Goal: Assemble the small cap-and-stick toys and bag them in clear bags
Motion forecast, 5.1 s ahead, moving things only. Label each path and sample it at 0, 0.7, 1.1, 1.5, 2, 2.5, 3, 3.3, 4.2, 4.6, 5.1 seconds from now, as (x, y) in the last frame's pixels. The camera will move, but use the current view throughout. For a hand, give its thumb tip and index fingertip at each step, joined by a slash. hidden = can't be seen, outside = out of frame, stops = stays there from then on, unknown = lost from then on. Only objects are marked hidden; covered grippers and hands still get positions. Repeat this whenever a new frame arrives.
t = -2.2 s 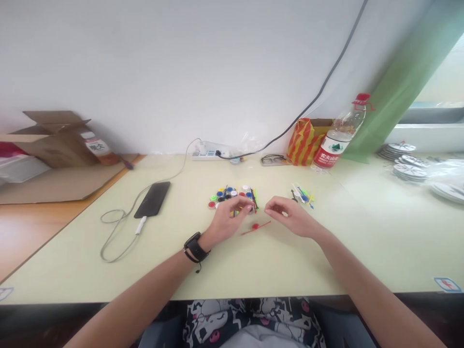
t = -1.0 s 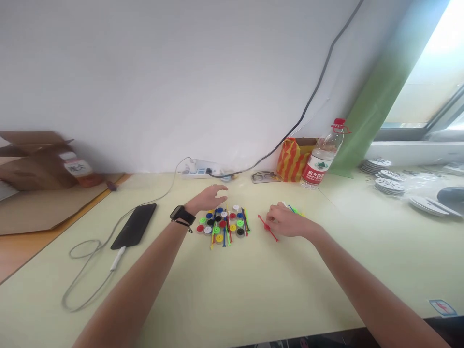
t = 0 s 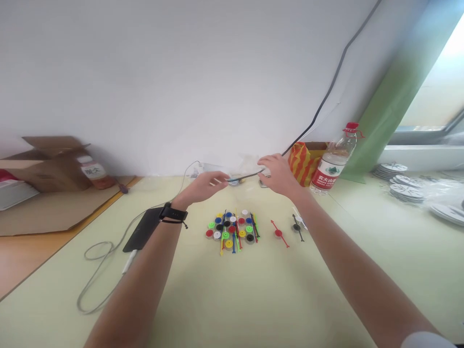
clear plastic bag: (250, 174) (257, 197) (255, 200) (254, 200) (254, 195) (255, 193) (254, 191) (252, 185) (266, 199) (255, 199) (260, 195)
left hand: (230, 184)/(231, 181) (251, 204)/(250, 199) (246, 202)/(244, 204) (240, 197)/(237, 201) (246, 202)/(243, 205) (248, 201)/(245, 200) (249, 199)/(246, 203) (248, 195)/(244, 198) (262, 203)/(276, 195) (253, 197)/(255, 185) (260, 214)/(267, 178)
right hand: (261, 174)/(257, 167) (273, 203)/(262, 198) (275, 194)/(265, 190) (275, 198)/(265, 190) (269, 192)/(264, 180) (268, 189)/(268, 188) (266, 191)/(264, 185) (264, 182)/(263, 180) (262, 233)/(248, 219) (261, 219)/(245, 200) (262, 172)/(251, 194)

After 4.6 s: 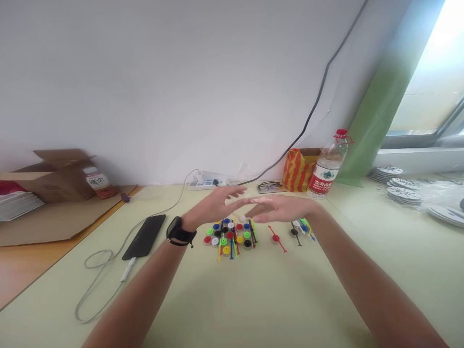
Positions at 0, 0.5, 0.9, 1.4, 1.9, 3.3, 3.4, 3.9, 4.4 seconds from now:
clear plastic bag: (250, 204) (256, 200) (244, 197) (238, 200) (243, 202) (245, 210) stops
red cap-and-stick toy: (276, 238) (276, 238) (276, 238) (274, 229) (268, 196) hidden hidden hidden hidden
black cap-and-stick toy: (294, 232) (294, 232) (294, 232) (294, 232) (294, 232) (295, 235) (290, 231) (270, 186) (245, 209)
left hand: (248, 201)/(251, 191) (256, 219)/(262, 184) (235, 211)/(235, 186) (232, 216)/(234, 191) (232, 219)/(240, 193) (245, 216)/(255, 206) (245, 215)/(254, 206) (240, 217)/(253, 203) (244, 215)/(258, 200)
right hand: (256, 223)/(242, 205) (256, 178)/(246, 199) (262, 198)/(269, 204) (284, 238)/(284, 235) (277, 196)/(274, 200) (292, 228)/(292, 225) (291, 224)/(292, 221) (278, 178)/(281, 177) (271, 182)/(271, 186)

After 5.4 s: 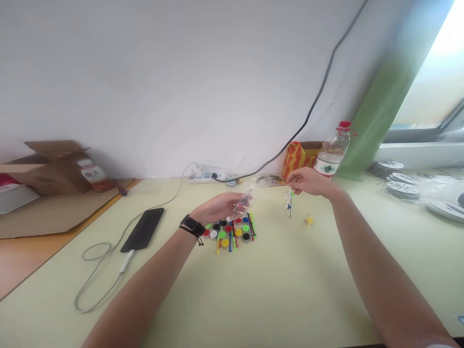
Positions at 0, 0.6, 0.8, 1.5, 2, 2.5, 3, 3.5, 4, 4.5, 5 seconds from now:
clear plastic bag: (246, 200) (249, 202) (252, 203) (253, 195) (254, 195) (254, 194) (257, 193) (258, 189) (263, 202) (263, 191) (258, 195)
red cap-and-stick toy: (240, 209) hidden hidden hidden hidden (248, 209) (252, 209) (258, 201) (264, 216) (271, 202) (263, 207)
black cap-and-stick toy: (244, 202) (241, 201) (244, 203) (244, 201) (246, 200) (242, 194) (247, 192) (252, 189) (255, 208) (259, 196) (249, 199)
white cap-and-stick toy: (288, 199) (286, 169) (274, 174) (261, 183) (262, 188) hidden hidden hidden hidden hidden hidden
green cap-and-stick toy: (289, 206) hidden hidden hidden (264, 189) (262, 194) (262, 198) (258, 186) (258, 203) (264, 194) (256, 197)
blue cap-and-stick toy: (291, 198) (281, 214) stops
left hand: (247, 197)/(252, 201) (253, 211)/(252, 206) (256, 213)/(254, 205) (258, 211)/(253, 205) (259, 210)/(251, 207) (256, 201)/(253, 195) (255, 200)/(254, 187) (254, 204)/(252, 179) (253, 202)/(251, 178) (252, 203)/(249, 177) (257, 209)/(256, 186)
right hand: (290, 187)/(288, 187) (294, 156)/(296, 157) (281, 161)/(285, 162) (265, 179)/(267, 181) (262, 176)/(270, 177) (269, 169)/(271, 175) (271, 179)/(271, 184) (261, 179)/(259, 183) (263, 182)/(263, 186) (264, 176)/(262, 179) (261, 175)/(258, 177)

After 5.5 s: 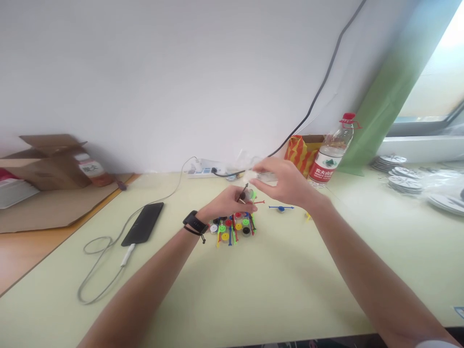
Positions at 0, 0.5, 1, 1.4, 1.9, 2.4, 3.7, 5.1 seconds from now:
clear plastic bag: (255, 190) (253, 204) (254, 211) (253, 203) (254, 200) (255, 199) (254, 193) (249, 201)
red cap-and-stick toy: (254, 203) (256, 216) (257, 220) (257, 217) (255, 214) hidden hidden hidden
black cap-and-stick toy: (242, 195) (246, 205) (248, 209) (252, 197) (261, 192) (263, 193) (253, 195) (246, 203)
green cap-and-stick toy: (252, 194) (257, 205) (260, 211) (259, 207) (261, 207) (261, 207) (260, 200) (254, 202)
blue cap-and-stick toy: (281, 208) (281, 208) (281, 208) (281, 208) (281, 208) (281, 208) (281, 208) (279, 174)
left hand: (259, 209)/(245, 208) (260, 219)/(253, 218) (261, 224)/(253, 220) (260, 223)/(256, 218) (260, 219)/(258, 212) (260, 219)/(257, 213) (262, 204)/(257, 205) (252, 211)/(253, 198)
right hand: (255, 181)/(254, 176) (260, 198)/(257, 189) (262, 207)/(257, 203) (267, 182)/(260, 187) (268, 188)/(262, 191) (272, 189)/(270, 190) (261, 170)/(266, 187) (288, 175)/(288, 177)

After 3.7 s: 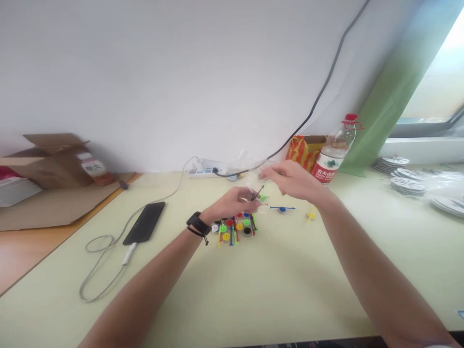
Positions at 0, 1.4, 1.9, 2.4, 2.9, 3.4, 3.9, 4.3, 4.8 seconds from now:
black cap-and-stick toy: (254, 195) (248, 203) (254, 207) (254, 206) hidden hidden hidden hidden hidden
blue cap-and-stick toy: (282, 209) (281, 175) (265, 181) (254, 194) (254, 202) (242, 192) (250, 201) stops
yellow cap-and-stick toy: (312, 216) (312, 216) (312, 216) (312, 216) (312, 216) (309, 214) (292, 164) (267, 180) (260, 194)
left hand: (264, 204)/(259, 205) (253, 211)/(254, 198) (260, 218)/(264, 203) (263, 216)/(266, 201) (262, 215)/(266, 200) (256, 202)/(254, 192) (260, 212)/(261, 198) (263, 213)/(264, 199) (263, 214)/(262, 203)
right hand: (263, 171)/(268, 187) (289, 175)/(289, 177) (271, 176)/(261, 179) (262, 184)/(260, 184) (266, 186)/(265, 190) (316, 217)/(307, 214) (294, 158)/(296, 163) (265, 177)/(273, 184) (266, 179)/(268, 186)

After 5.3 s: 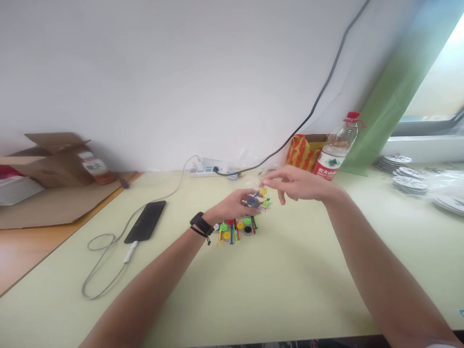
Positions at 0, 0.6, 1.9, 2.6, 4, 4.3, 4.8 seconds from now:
clear plastic bag: (258, 197) (258, 194) (254, 240) (255, 250) (255, 255) (256, 256) (255, 252)
red cap-and-stick toy: hidden hidden (251, 255) (253, 263) (255, 270) (255, 273) (254, 269)
black cap-and-stick toy: hidden hidden (243, 252) (249, 259) (249, 266) stops
green cap-and-stick toy: (267, 204) (267, 197) (264, 247) (267, 256) (267, 261) (267, 262) (266, 258)
blue cap-and-stick toy: (253, 201) (250, 196) (245, 246) (247, 252) (247, 256) stops
yellow cap-and-stick toy: (262, 192) (258, 190) (256, 242) (258, 249) (258, 254) stops
left hand: (264, 214)/(266, 200) (264, 210)/(265, 199) (256, 227)/(248, 233) (253, 226)/(256, 224) (253, 227)/(253, 223) (253, 228)/(254, 227) (250, 227)/(249, 225)
right hand: (264, 184)/(264, 192) (264, 187)/(264, 182) (268, 224)/(264, 217) (269, 225)/(267, 228) (266, 228)/(263, 228) (265, 226)/(264, 230) (267, 230)/(264, 224)

